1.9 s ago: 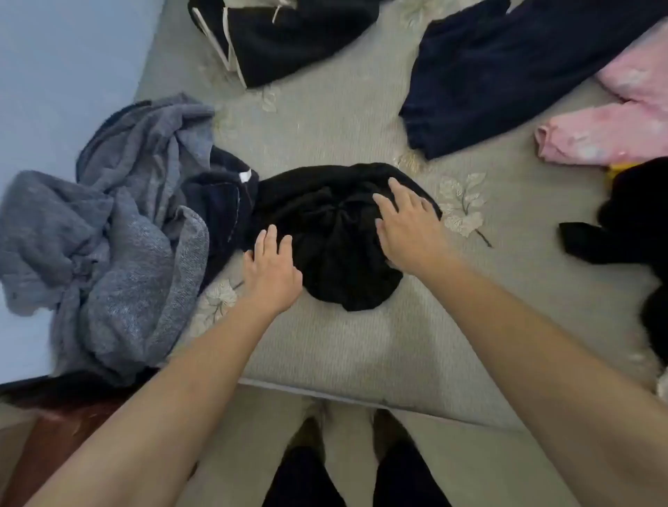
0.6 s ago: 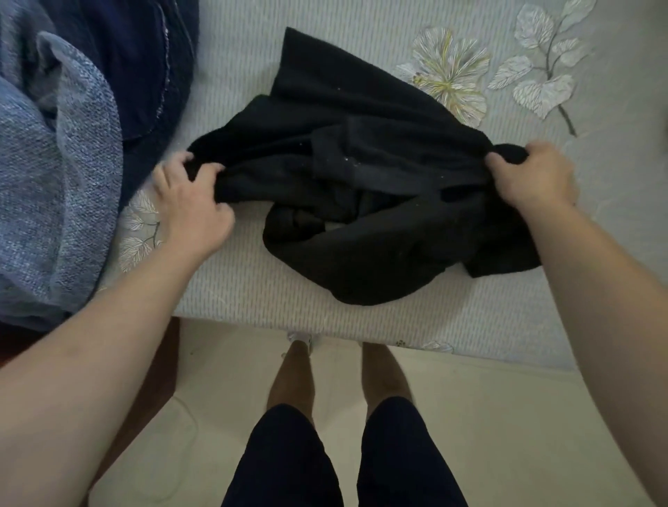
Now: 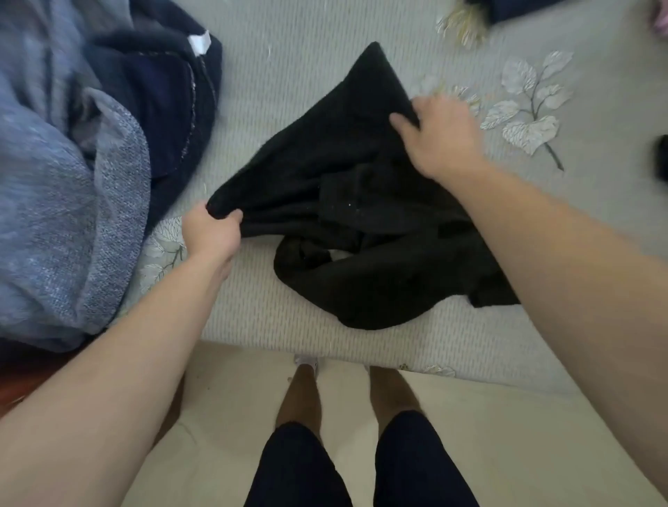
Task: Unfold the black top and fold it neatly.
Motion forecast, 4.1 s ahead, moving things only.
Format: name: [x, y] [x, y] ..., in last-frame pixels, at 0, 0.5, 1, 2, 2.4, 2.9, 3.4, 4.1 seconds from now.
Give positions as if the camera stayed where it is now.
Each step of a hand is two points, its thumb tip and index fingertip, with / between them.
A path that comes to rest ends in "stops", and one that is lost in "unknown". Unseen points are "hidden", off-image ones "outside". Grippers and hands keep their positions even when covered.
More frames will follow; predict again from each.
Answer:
black long-sleeved top: [360, 204] hidden hidden hidden [450, 48] [390, 209] [397, 199] [436, 124]

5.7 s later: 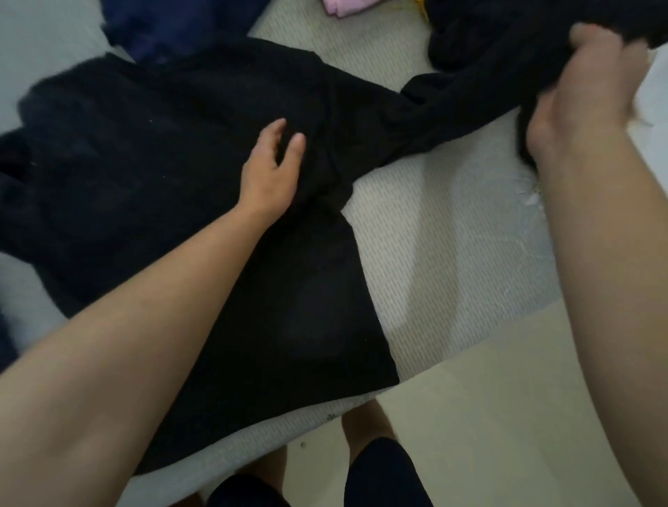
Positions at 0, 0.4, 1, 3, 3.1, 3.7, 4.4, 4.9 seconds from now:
black long-sleeved top: [209, 193] [209, 262] [188, 230] [135, 242] [103, 243] [126, 247] [134, 228] [192, 247]
left hand: [297, 136]/[286, 123] [40, 234]/[59, 228] outside outside unknown

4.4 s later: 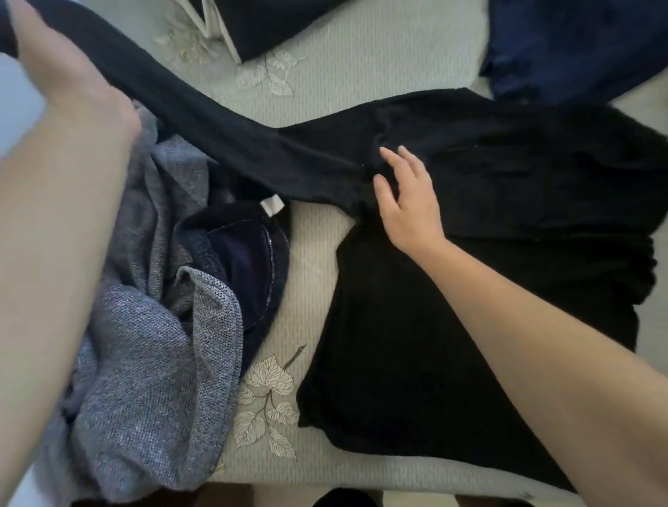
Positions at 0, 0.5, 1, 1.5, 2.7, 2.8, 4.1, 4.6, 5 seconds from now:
black long-sleeved top: [480, 240] [472, 268] [496, 280] [496, 281] [574, 354] [561, 322] [525, 275] [475, 285] [435, 270]
right hand: [380, 178]/[386, 150] outside/[647, 243] [627, 248]/[643, 241] [587, 434]/[606, 440] outside outside outside/[653, 306] [489, 256]/[487, 242] [477, 270]/[472, 256]

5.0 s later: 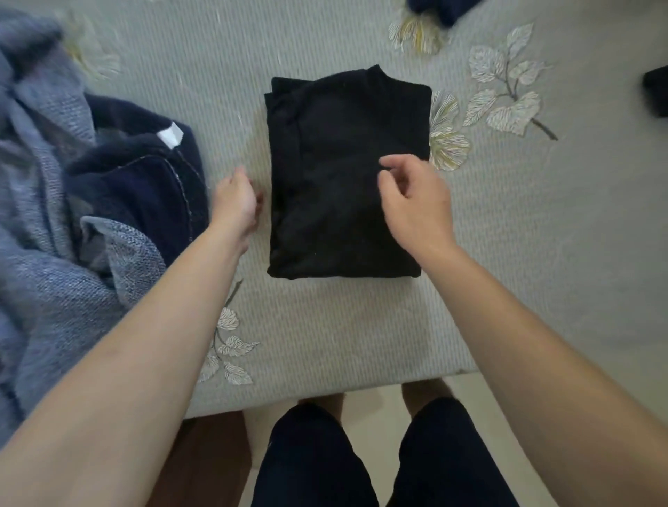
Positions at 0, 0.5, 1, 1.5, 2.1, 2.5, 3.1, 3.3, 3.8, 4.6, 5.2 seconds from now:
black long-sleeved top: [347, 178] [359, 188] [368, 237] [383, 251] hidden hidden hidden hidden hidden hidden hidden
left hand: [238, 168]/[255, 182] [303, 159]/[288, 174] [341, 205]/[319, 204] [348, 237]/[322, 220] unknown
right hand: [385, 170]/[381, 157] [400, 197]/[415, 194] [386, 156]/[361, 85] [422, 193]/[394, 151] unknown

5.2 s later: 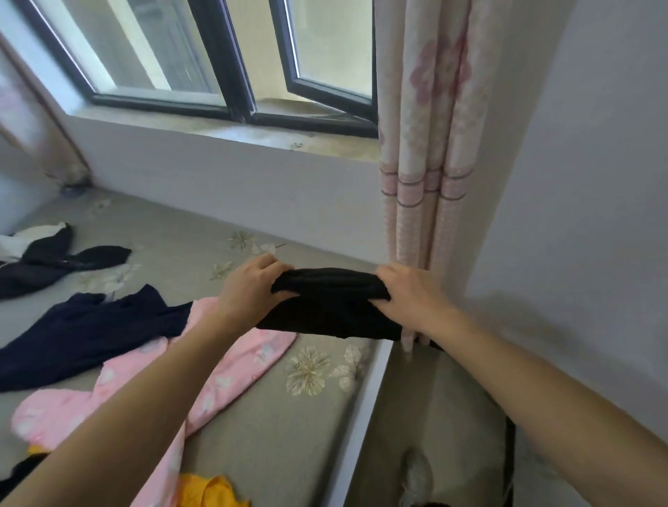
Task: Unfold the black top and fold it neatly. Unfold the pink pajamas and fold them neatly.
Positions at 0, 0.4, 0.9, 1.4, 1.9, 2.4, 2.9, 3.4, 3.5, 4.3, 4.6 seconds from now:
black long-sleeved top: [332, 303] [320, 283] [327, 285] [334, 282] stops
pink hooded pajama top: [157, 382] [157, 382] [157, 382] [157, 382] [157, 382] [157, 382] [177, 394] [203, 388] [221, 384] [255, 406] [257, 408]
left hand: [295, 292]/[290, 272] [291, 254]/[286, 244] [309, 243]/[309, 234] [317, 263]/[308, 256] [312, 274]/[301, 267] [241, 424]/[222, 415] outside [229, 476]/[223, 488] [269, 464]/[264, 474] [255, 468]/[253, 491] [250, 432]/[233, 417]
right hand: [370, 294]/[378, 283] [343, 254]/[348, 246] [347, 256]/[352, 254] [335, 301]/[338, 280] [338, 300]/[341, 280] [299, 363]/[284, 345] [195, 444]/[204, 444] [230, 427]/[227, 428] [263, 411]/[263, 413] [270, 445]/[281, 432] [257, 389]/[278, 367]

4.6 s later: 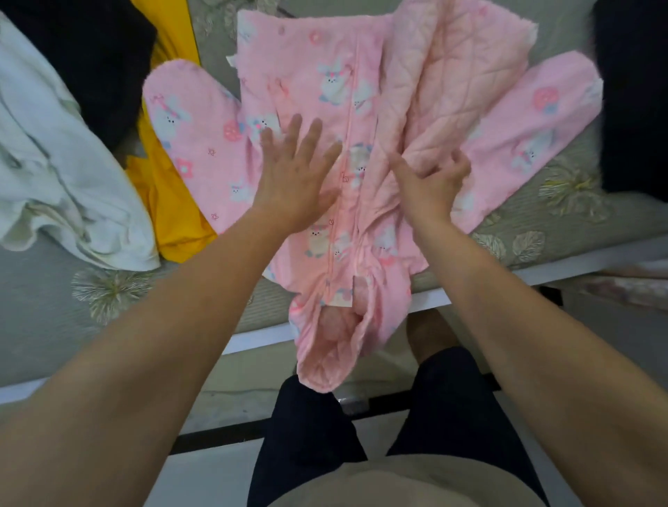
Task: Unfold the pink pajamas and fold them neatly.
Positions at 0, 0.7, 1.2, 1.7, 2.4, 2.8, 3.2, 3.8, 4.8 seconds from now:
pink hooded pajama top: [355, 157] [311, 157] [324, 162] [324, 92] [329, 92] [324, 87] [329, 85] [331, 90] [320, 109]
left hand: [333, 192]/[328, 148] [298, 177]/[265, 135] [317, 165]/[292, 127] [304, 85]/[273, 48] [115, 109]/[102, 105] [60, 95]/[36, 106] [314, 161]/[319, 119] [387, 163]/[360, 120] [283, 172]/[263, 139]
right hand: [390, 155]/[438, 155] [330, 180]/[334, 179] [345, 172]/[353, 128] [339, 86]/[346, 36] [286, 193]/[279, 153] [281, 192]/[273, 152] [479, 104]/[497, 102] [578, 50]/[570, 52] [355, 135]/[351, 89]

